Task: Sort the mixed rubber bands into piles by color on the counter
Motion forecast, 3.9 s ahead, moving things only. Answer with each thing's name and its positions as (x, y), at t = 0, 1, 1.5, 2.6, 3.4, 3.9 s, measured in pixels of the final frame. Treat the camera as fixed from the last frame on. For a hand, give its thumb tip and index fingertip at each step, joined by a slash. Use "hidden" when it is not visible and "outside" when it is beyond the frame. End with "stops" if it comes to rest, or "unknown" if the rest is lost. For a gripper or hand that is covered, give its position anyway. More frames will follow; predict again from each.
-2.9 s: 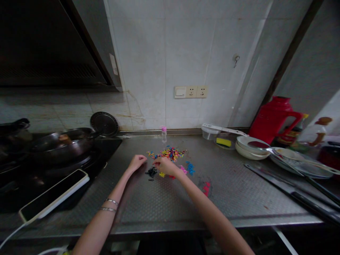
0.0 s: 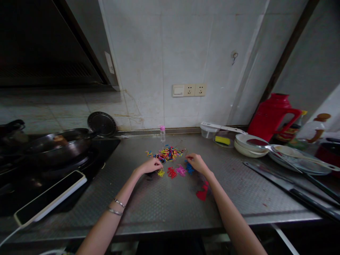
red rubber band: hidden (158, 157) (158, 157) (159, 158) (173, 162) hidden
blue rubber band: hidden hidden (173, 157) (190, 158) hidden hidden
left hand: (163, 167)/(160, 170) (159, 157)/(159, 161) (158, 157)/(158, 161) (159, 158)/(158, 163) (170, 163)/(170, 163) (168, 165)/(170, 166)
right hand: (189, 160)/(185, 158) (174, 160)/(172, 159) (174, 159)/(173, 159) (190, 160)/(189, 161) stops

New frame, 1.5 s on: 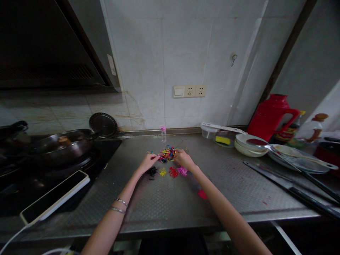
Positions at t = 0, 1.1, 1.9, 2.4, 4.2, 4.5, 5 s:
red rubber band: (159, 157) (160, 158) (174, 161) hidden hidden hidden hidden
blue rubber band: (174, 157) (191, 158) hidden hidden hidden hidden hidden
left hand: (160, 156)/(160, 161) (160, 158)/(159, 163) (171, 163)/(172, 163) (170, 165)/(171, 166) (163, 163)/(164, 165) stops
right hand: (175, 159)/(174, 159) (191, 160)/(190, 161) (193, 158)/(192, 159) (193, 158)/(191, 159) (179, 161)/(174, 162) (179, 160)/(174, 161) (186, 162)/(179, 161)

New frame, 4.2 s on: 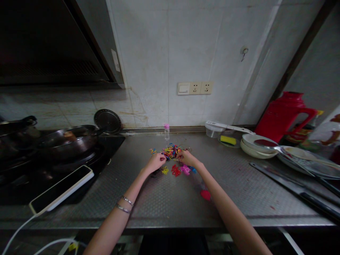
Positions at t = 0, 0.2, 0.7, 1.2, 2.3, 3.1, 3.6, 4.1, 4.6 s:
right hand: (181, 159)/(176, 160) (182, 159)/(176, 160) (189, 161)/(182, 160) (190, 160)/(185, 158) (192, 160)/(187, 159) (190, 154)/(185, 152) (189, 153)/(186, 154) (188, 150)/(186, 147) (187, 150)/(184, 148)

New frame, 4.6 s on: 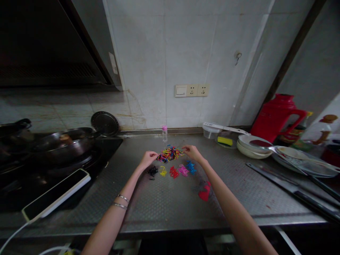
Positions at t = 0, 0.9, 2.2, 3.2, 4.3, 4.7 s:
red rubber band: (159, 155) (162, 157) (179, 158) hidden hidden hidden
yellow rubber band: hidden hidden hidden hidden (184, 151) (177, 151)
left hand: (159, 155)/(159, 157) (164, 158)/(166, 156) (180, 159)/(179, 163) (161, 150)/(162, 145) (155, 152)/(156, 152) (158, 157)/(158, 158)
right hand: (185, 151)/(182, 149) (166, 157)/(163, 156) (192, 155)/(189, 155) (192, 156)/(189, 155) (187, 152)/(183, 152) (179, 154)/(174, 152)

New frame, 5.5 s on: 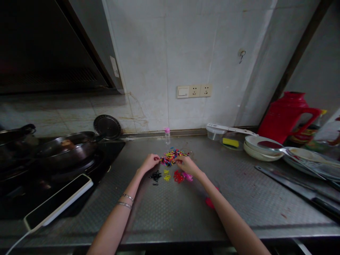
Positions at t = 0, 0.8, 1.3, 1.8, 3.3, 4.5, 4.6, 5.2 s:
red rubber band: hidden hidden hidden hidden (165, 163) (173, 163) (179, 166) hidden
left hand: (160, 160)/(161, 161) (165, 169)/(166, 169) (164, 160)/(165, 162) (162, 158)/(163, 160) (165, 165)/(166, 166) (174, 163)/(175, 164) (178, 166)/(179, 167) (173, 160)/(175, 156)
right hand: (178, 163)/(173, 161) (191, 158)/(187, 156) (185, 159)/(180, 157) (184, 159)/(183, 159) (185, 162)/(183, 161) (191, 160)/(189, 160) stops

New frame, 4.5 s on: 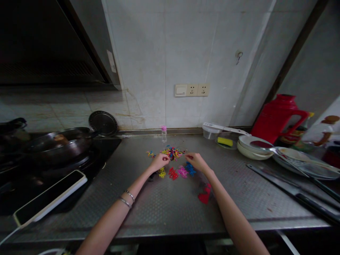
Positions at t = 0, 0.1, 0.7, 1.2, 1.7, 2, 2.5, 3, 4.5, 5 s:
pink rubber band: hidden hidden hidden hidden hidden (176, 158) (182, 165) hidden hidden hidden
yellow rubber band: hidden hidden hidden hidden hidden hidden hidden hidden (165, 158) (161, 166)
left hand: (170, 160)/(170, 162) (174, 163)/(175, 164) (169, 157)/(171, 154) (149, 153)/(151, 151) (148, 153)/(150, 151) (148, 153)/(150, 151) (148, 153)/(149, 150) (170, 163)/(171, 161) (166, 159)/(166, 160) (161, 166)/(162, 167)
right hand: (187, 158)/(184, 158) (187, 158)/(184, 157) (188, 158)/(185, 156) (186, 160)/(184, 160) (176, 159)/(178, 160) (177, 159)/(178, 160) (182, 165)/(181, 166) (184, 162)/(183, 163) stops

